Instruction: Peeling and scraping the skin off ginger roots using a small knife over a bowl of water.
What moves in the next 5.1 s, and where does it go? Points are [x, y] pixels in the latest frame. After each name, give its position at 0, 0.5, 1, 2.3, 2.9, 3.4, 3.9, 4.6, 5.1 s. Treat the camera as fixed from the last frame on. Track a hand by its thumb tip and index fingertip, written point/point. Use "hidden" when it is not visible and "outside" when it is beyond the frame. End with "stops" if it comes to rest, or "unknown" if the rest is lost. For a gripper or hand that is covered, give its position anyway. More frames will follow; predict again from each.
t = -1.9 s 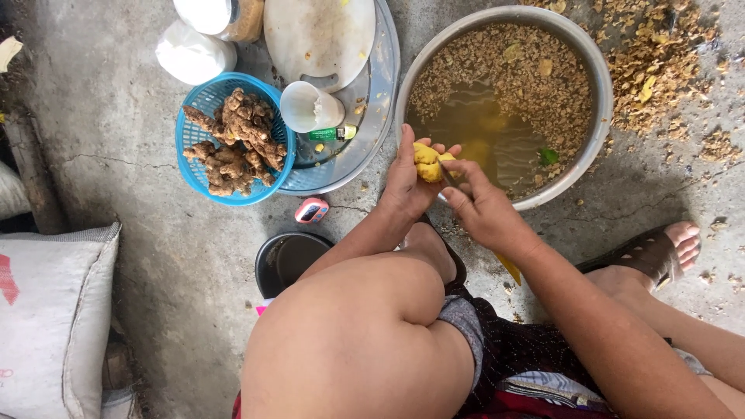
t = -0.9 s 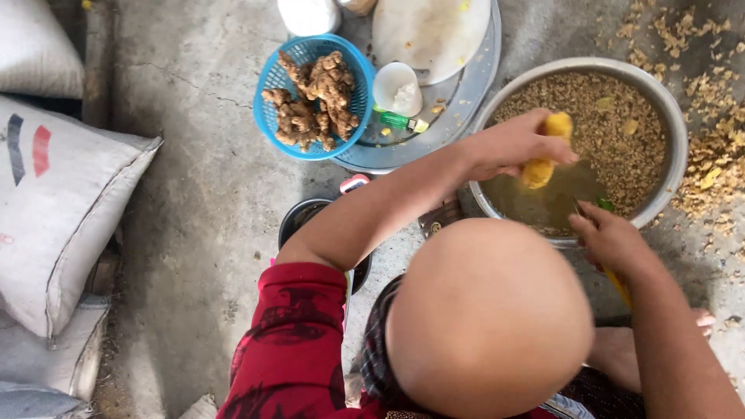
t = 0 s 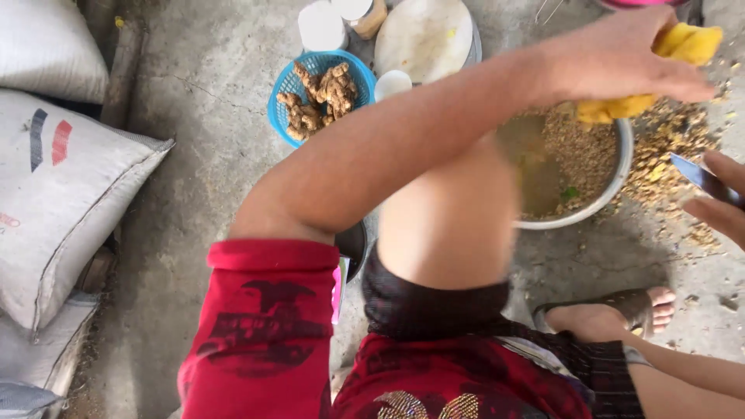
peeled yellow ginger root: [652, 72] [573, 143] [547, 155] [517, 168] [521, 164] [514, 175] [522, 174] [520, 176] [517, 182]
small knife with yellow handle: [724, 192] [690, 259] [590, 216] [546, 215] [550, 216] stops
left hand: [703, 98]/[682, 78] [583, 110]/[592, 112] [543, 118]/[560, 130] [505, 137]/[515, 153] [515, 128]/[546, 149] [515, 140]/[533, 161] [528, 141]/[526, 162] [520, 142]/[524, 162] [516, 148]/[519, 167]
right hand: [678, 207]/[692, 155] [633, 217]/[639, 149] [564, 190]/[570, 156] [524, 198]/[526, 172] [532, 199]/[544, 157] [524, 204]/[532, 169] [529, 200]/[542, 164] stops

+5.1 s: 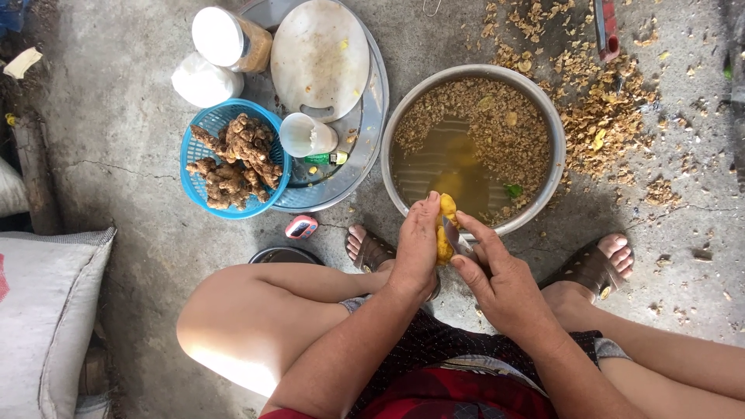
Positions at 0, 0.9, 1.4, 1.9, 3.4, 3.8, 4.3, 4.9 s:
peeled yellow ginger root: [445, 228] [444, 228] [449, 234] [443, 231] [438, 206] [446, 208] [452, 215] [462, 217]
small knife with yellow handle: [482, 277] [482, 277] [483, 275] [481, 275] [499, 291] [491, 283] [488, 275] [491, 266]
left hand: [433, 192]/[443, 208] [432, 193]/[443, 211] [438, 200]/[447, 216] [434, 190]/[444, 210] [416, 185]/[451, 191] [421, 191]/[451, 190] [441, 200]/[451, 196] [453, 206]/[463, 206]
right hand: [458, 259]/[459, 215] [460, 259]/[460, 215] [463, 255]/[463, 221] [459, 260]/[459, 219] [488, 245]/[478, 209] [469, 253]/[470, 202] [464, 255]/[465, 208] [476, 249]/[469, 215]

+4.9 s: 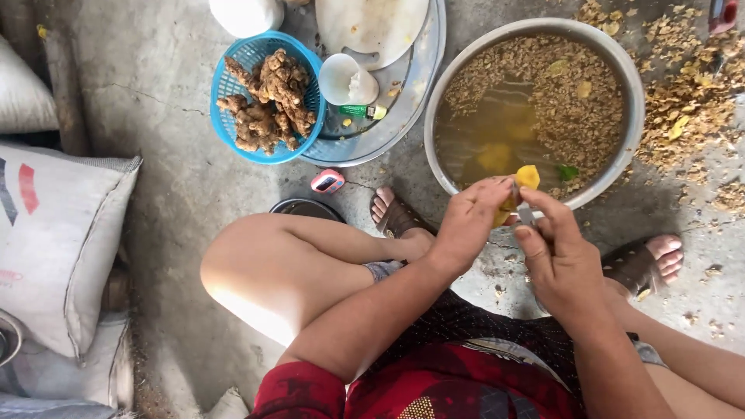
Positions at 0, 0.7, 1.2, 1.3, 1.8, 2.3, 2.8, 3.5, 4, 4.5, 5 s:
peeled yellow ginger root: [514, 194] [496, 183] [488, 178] [490, 179] [495, 184] [497, 189] [495, 189] [494, 184] [493, 186] [491, 194] [485, 204]
small knife with yellow handle: [540, 251] [547, 260] [529, 276] [526, 271] [529, 258] [528, 258] [534, 261] [531, 258] [530, 263] [536, 263] [553, 272]
left hand: [507, 181]/[516, 182] [489, 169]/[497, 162] [469, 155]/[494, 160] [473, 158]/[495, 161] [487, 169]/[494, 159] [491, 166]/[502, 160] [491, 169]/[495, 162] [498, 175]/[489, 144] [499, 177]/[490, 148] [495, 170]/[500, 155] [503, 190]/[509, 168]
right hand: [526, 231]/[525, 193] [533, 226]/[561, 176] [511, 237]/[524, 182] [510, 235]/[523, 181] [506, 236]/[514, 185] [503, 237]/[514, 185] [513, 233]/[523, 185] [510, 236]/[518, 191] [511, 234]/[519, 187] [519, 231]/[519, 186] [524, 249]/[524, 187]

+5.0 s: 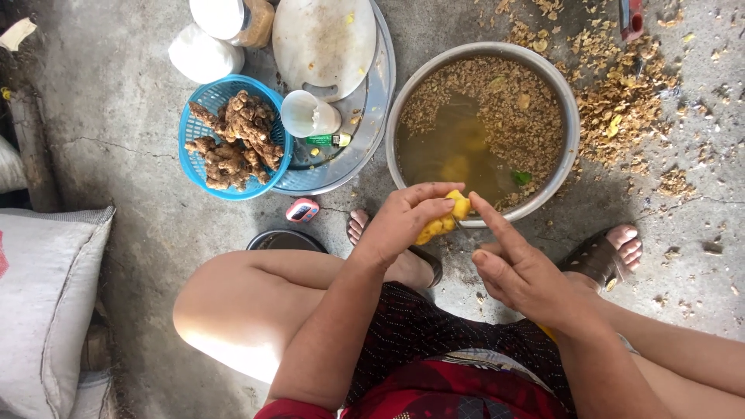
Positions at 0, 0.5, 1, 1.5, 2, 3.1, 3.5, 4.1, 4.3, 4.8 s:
small knife with yellow handle: [510, 274] [501, 262] [502, 275] [492, 267] [498, 271] [487, 267] stops
left hand: [455, 202]/[460, 181] [458, 194]/[462, 193] [454, 186]/[462, 184] [454, 183]/[468, 200] [456, 185]/[461, 199] [444, 187]/[455, 183] [443, 190]/[456, 182] [442, 190]/[454, 181] [441, 195]/[454, 185] [445, 196]/[459, 190]
right hand: [481, 255]/[473, 197] [477, 237]/[473, 194] [479, 246]/[481, 188] [467, 244]/[470, 196] [475, 244]/[478, 191] [461, 252]/[459, 201] [464, 251]/[461, 205] [467, 253]/[461, 208] [467, 249]/[460, 208] [465, 243]/[462, 208]

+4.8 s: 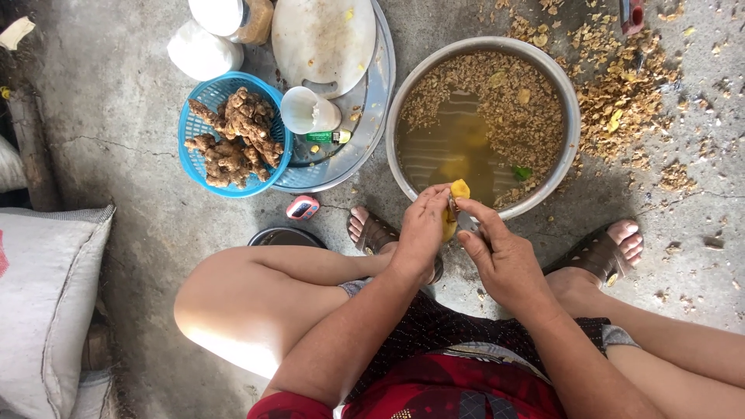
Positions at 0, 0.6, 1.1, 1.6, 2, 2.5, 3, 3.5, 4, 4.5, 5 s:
peeled yellow ginger root: [453, 208] [443, 204] [433, 188] [436, 180] [435, 174] [448, 173] [457, 183] [452, 184] [453, 194] [452, 188] [450, 197]
small knife with yellow handle: [489, 260] [489, 259] [496, 204] [519, 207] [602, 236] [554, 249] [555, 251] [529, 249] [532, 269] [544, 263] [530, 265]
left hand: [444, 190]/[459, 184] [431, 181]/[442, 185] [381, 154]/[437, 158] [425, 192]/[439, 155] [439, 205]/[432, 158] [456, 205]/[446, 159] [461, 213]/[461, 168] [460, 211]/[441, 184] [461, 212]/[444, 194] [459, 215]/[440, 192] [462, 212]/[441, 202]
right hand: [465, 236]/[462, 202] [473, 217]/[465, 196] [470, 170]/[475, 175] [476, 188]/[477, 182] [532, 207]/[518, 145] [493, 229]/[477, 157] [492, 231]/[481, 156] [475, 236]/[464, 179] [480, 228]/[460, 189] [494, 234]/[476, 182] [482, 234]/[458, 192]

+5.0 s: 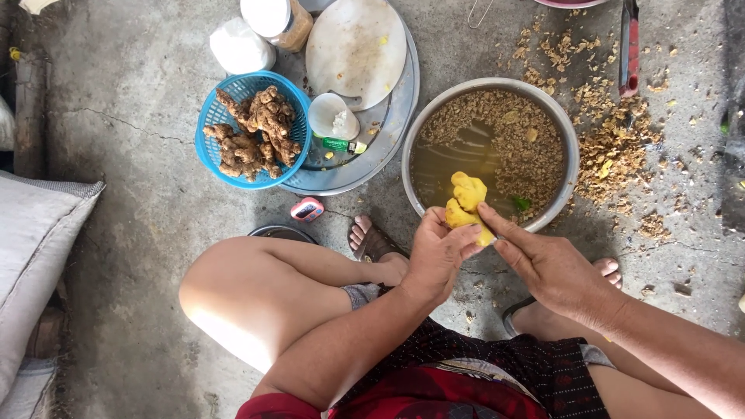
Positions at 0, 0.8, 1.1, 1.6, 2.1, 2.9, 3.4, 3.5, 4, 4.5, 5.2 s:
peeled yellow ginger root: [468, 208] [468, 207] [461, 206] [456, 174] [454, 162] [480, 172] [499, 199] [505, 193] [504, 182] [499, 192] [498, 202]
small knife with yellow handle: [540, 275] [535, 267] [529, 266] [514, 237] [503, 236] [608, 262] [619, 283] [620, 279] [604, 271] [600, 272] [579, 281]
left hand: [479, 222]/[457, 213] [479, 224]/[459, 213] [473, 214]/[454, 212] [468, 193]/[450, 177] [452, 159]/[452, 173] [481, 189]/[475, 172] [481, 202]/[495, 196] [485, 216]/[495, 189] [498, 210]/[490, 176] [499, 208]/[485, 186] [497, 221]/[487, 196]
right hand: [498, 242]/[479, 202] [498, 250]/[486, 206] [492, 239]/[476, 205] [471, 214]/[478, 200] [472, 211]/[481, 203] [548, 228]/[537, 201] [560, 229]/[533, 184] [559, 228]/[537, 184] [549, 225]/[528, 186] [541, 237]/[518, 196] [532, 251]/[517, 206]

